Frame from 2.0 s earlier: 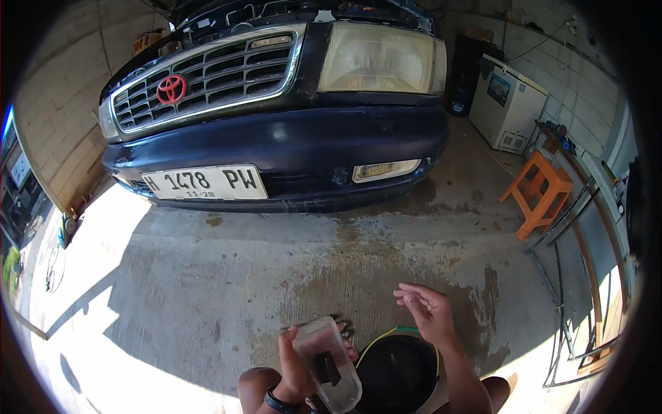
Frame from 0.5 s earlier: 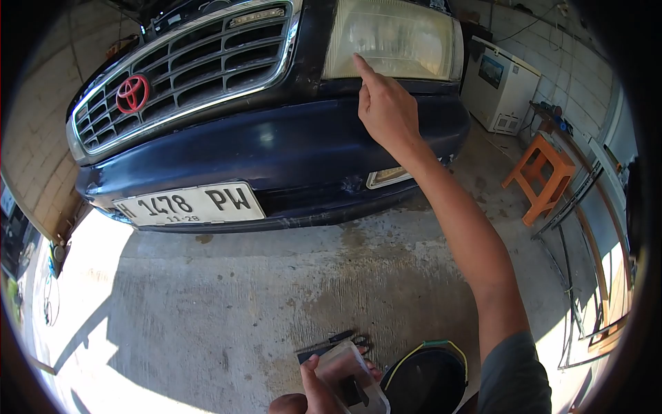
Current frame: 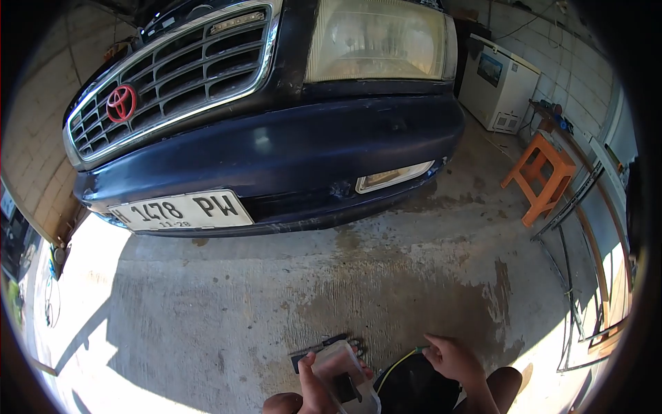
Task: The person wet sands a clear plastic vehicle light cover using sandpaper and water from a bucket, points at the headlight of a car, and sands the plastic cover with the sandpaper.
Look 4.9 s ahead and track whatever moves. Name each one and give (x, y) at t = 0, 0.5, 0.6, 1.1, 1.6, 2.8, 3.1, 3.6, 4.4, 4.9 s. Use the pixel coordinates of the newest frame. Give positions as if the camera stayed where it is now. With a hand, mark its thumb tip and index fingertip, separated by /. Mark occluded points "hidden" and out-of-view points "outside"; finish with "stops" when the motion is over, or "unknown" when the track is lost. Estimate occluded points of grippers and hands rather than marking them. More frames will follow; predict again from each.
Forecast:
clear plastic light cover: (346, 380) (370, 376) (374, 374) (384, 373) (386, 372) (376, 357) (358, 352) (354, 369) (388, 394) (394, 397)
small dark sandpaper piece: (345, 387) (368, 383) (373, 382) (383, 380) (385, 380) (375, 354) (357, 350) (350, 367) (387, 391) (392, 395)
left hand: (301, 354)/(356, 353) (331, 350)/(379, 347) (339, 349)/(384, 347) (353, 348)/(392, 344) (352, 347)/(394, 349) (355, 322)/(383, 331) (335, 320)/(364, 330) (324, 337)/(359, 339) (370, 363)/(393, 366) (373, 368)/(398, 365)
right hand: (425, 355)/(426, 339) (407, 394)/(412, 381) (408, 395)/(411, 384) (407, 396)/(409, 385) (406, 399)/(407, 388) (409, 389)/(413, 375) (407, 396)/(414, 383) (407, 404)/(417, 381) outside/(432, 394) outside/(421, 409)

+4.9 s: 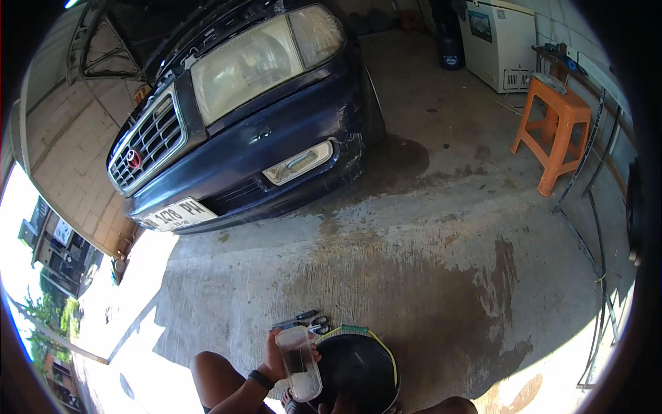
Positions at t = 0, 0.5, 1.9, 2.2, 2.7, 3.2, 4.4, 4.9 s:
clear plastic light cover: (299, 363) (247, 381) (257, 392) (263, 400) (271, 401) (257, 401) (314, 400) (291, 394)
small dark sandpaper piece: (297, 360) (243, 377) (253, 387) (259, 396) (268, 398) (255, 399) (309, 396) (293, 396)
left hand: (277, 327)/(313, 336) (212, 347)/(247, 352) (217, 358)/(255, 366) (220, 364)/(265, 371) (238, 373)/(273, 375) (226, 370)/(262, 374) (291, 369)/(324, 376) (267, 363)/(292, 369)
right hand: (312, 408)/(332, 390) outside/(328, 411) outside outside (331, 398)/(337, 396) (346, 388)/(352, 383) (308, 405)/(308, 392) (280, 408)/(280, 393)

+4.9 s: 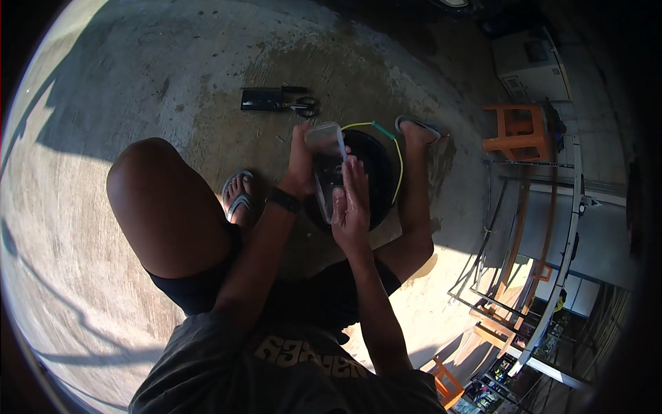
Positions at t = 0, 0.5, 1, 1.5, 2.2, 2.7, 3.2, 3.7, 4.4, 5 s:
clear plastic light cover: (328, 171) (334, 174) (336, 173) (335, 176) (337, 173) (344, 188) (335, 187) (341, 199) (341, 206) (340, 209)
small dark sandpaper piece: (330, 174) (336, 176) (339, 175) (338, 176) (336, 173) (358, 166) (328, 204) (333, 205) (334, 210) (351, 206)
left hand: (304, 121)/(343, 136) (311, 130)/(346, 142) (313, 131)/(347, 140) (316, 132)/(350, 143) (312, 127)/(355, 144) (341, 129)/(375, 149) (345, 133)/(369, 161) (357, 141)/(378, 171) (361, 150)/(379, 178) (364, 152)/(383, 189)
right hand: (335, 187)/(345, 162) (334, 184)/(348, 182) (339, 179)/(350, 177) (342, 180)/(348, 182) (335, 193)/(337, 180) (352, 174)/(359, 156) (328, 210)/(329, 197) (327, 219)/(328, 208) (334, 217)/(333, 208) (350, 216)/(349, 206)

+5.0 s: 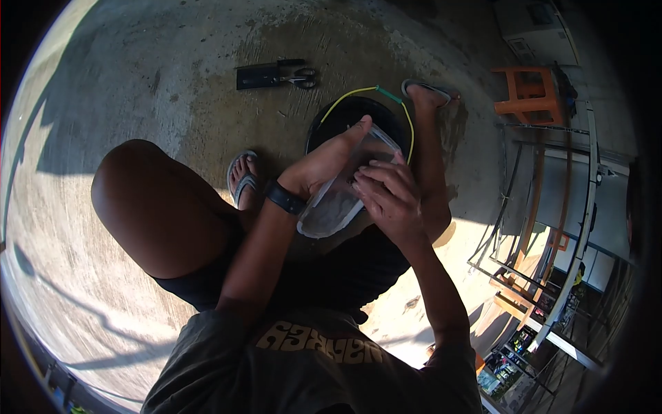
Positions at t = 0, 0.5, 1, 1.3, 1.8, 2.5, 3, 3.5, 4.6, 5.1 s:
clear plastic light cover: (348, 181) (354, 168) (342, 147) (346, 154) (354, 161) (351, 150) (361, 132) (383, 141) (345, 144) (337, 138)
small dark sandpaper piece: (360, 177) (360, 173) (345, 146) (349, 155) (360, 162) hidden hidden hidden (355, 181) (355, 167)
left hand: (368, 117)/(393, 156) (355, 103)/(386, 133) (316, 93)/(355, 106) (327, 103)/(360, 120) (339, 110)/(370, 126) (358, 128)/(370, 113) (348, 118)/(357, 96) (376, 142)/(379, 108) (355, 121)/(376, 108) (336, 113)/(355, 100)
right hand: (359, 188)/(357, 178) (359, 185)/(357, 174) (344, 165)/(350, 147) (345, 170)/(352, 152) (357, 175)/(364, 160) (358, 164)/(360, 142) (381, 181)/(381, 148) (348, 193)/(375, 163) (340, 209)/(354, 182) (350, 174)/(357, 158)

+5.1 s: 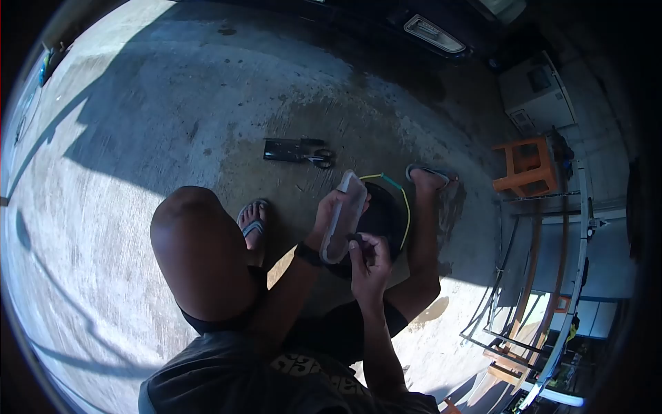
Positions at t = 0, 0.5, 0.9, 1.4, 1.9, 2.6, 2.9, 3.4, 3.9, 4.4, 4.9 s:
clear plastic light cover: (343, 217) (337, 211) (339, 214) (350, 228) (352, 228) (347, 227) (349, 230) (345, 227) (345, 227) (353, 238) (351, 238)
small dark sandpaper piece: (355, 242) (329, 241) (331, 231) (361, 209) (364, 213) (350, 223) (356, 218) (335, 241) (339, 233) (369, 210) (364, 217)
left hand: (344, 197)/(361, 187) (338, 191)/(351, 173) (334, 183)/(358, 172) (346, 190)/(368, 181) (348, 194)/(369, 185) (344, 187)/(372, 183) (351, 194)/(373, 186) (342, 188)/(371, 185) (342, 191)/(368, 184) (351, 202)/(376, 196) (354, 204)/(376, 198)
right hand: (350, 247)/(357, 235) (333, 261)/(333, 237) (329, 253)/(336, 230) (332, 243)/(357, 213) (329, 248)/(363, 217) (337, 262)/(349, 239) (348, 232)/(356, 215) (332, 255)/(339, 232) (333, 243)/(340, 225) (355, 227)/(368, 208) (355, 233)/(367, 215)

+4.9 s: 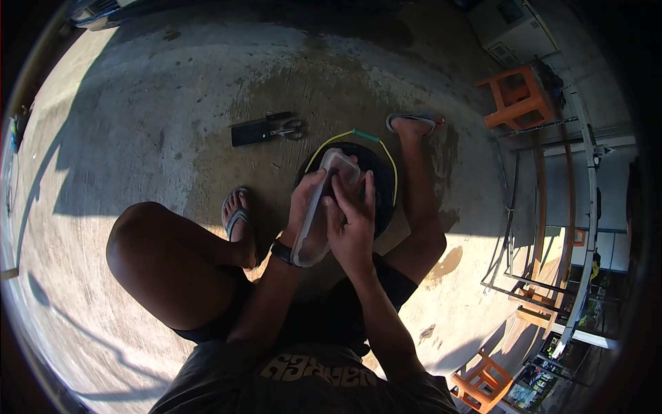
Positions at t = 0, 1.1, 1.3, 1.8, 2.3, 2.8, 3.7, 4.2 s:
clear plastic light cover: (323, 207) (328, 213) (323, 207) (311, 203) (321, 203) (302, 196) (313, 195) (318, 199)
small dark sandpaper piece: (332, 181) (344, 188) (322, 213) (307, 233) (323, 212) (370, 188) (363, 189) (314, 212)
left hand: (315, 169)/(343, 156) (323, 172)/(349, 162) (318, 167)/(347, 157) (309, 164)/(331, 160) (324, 169)/(340, 170) (294, 160)/(318, 161) (306, 155)/(330, 152) (303, 157)/(336, 156)
right hand: (327, 201)/(336, 178) (324, 213)/(336, 192) (312, 231)/(321, 210) (299, 247)/(305, 227) (315, 223)/(326, 197) (383, 189)/(375, 186) (360, 191)/(363, 177) (316, 217)/(317, 194)

